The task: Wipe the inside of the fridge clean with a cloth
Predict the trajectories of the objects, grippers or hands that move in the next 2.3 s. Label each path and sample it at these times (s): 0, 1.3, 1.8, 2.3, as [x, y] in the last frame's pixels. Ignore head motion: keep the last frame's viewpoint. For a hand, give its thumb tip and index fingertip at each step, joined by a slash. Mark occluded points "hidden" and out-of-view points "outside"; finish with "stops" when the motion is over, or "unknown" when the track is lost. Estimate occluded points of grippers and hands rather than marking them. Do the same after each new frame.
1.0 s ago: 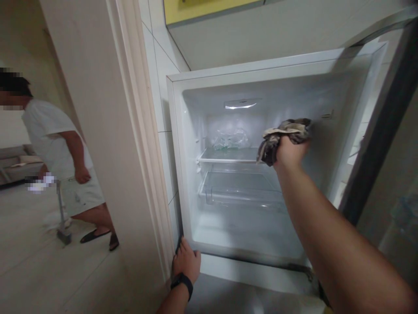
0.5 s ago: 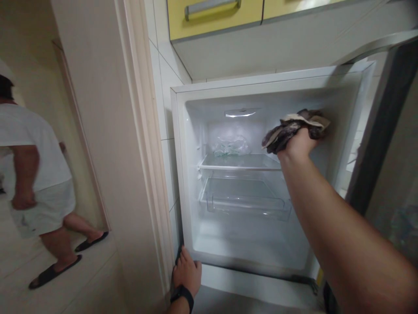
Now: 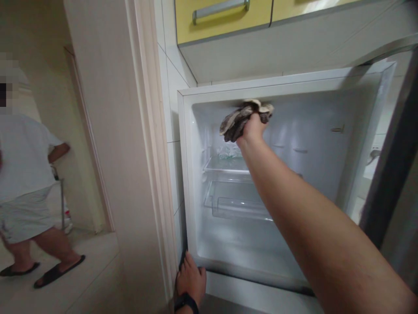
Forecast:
grey and cream patterned cloth: [245, 119] [328, 157] [302, 260] outside
left hand: [196, 267]/[187, 253] [198, 267]/[187, 253] [200, 287]/[192, 265] outside
right hand: [254, 110]/[259, 106] [294, 165]/[299, 162] unknown

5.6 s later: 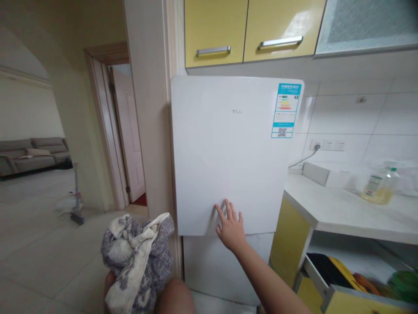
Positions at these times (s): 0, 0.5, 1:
right hand: [222, 226]/[217, 205] [226, 213]/[223, 195] [248, 273]/[230, 242]

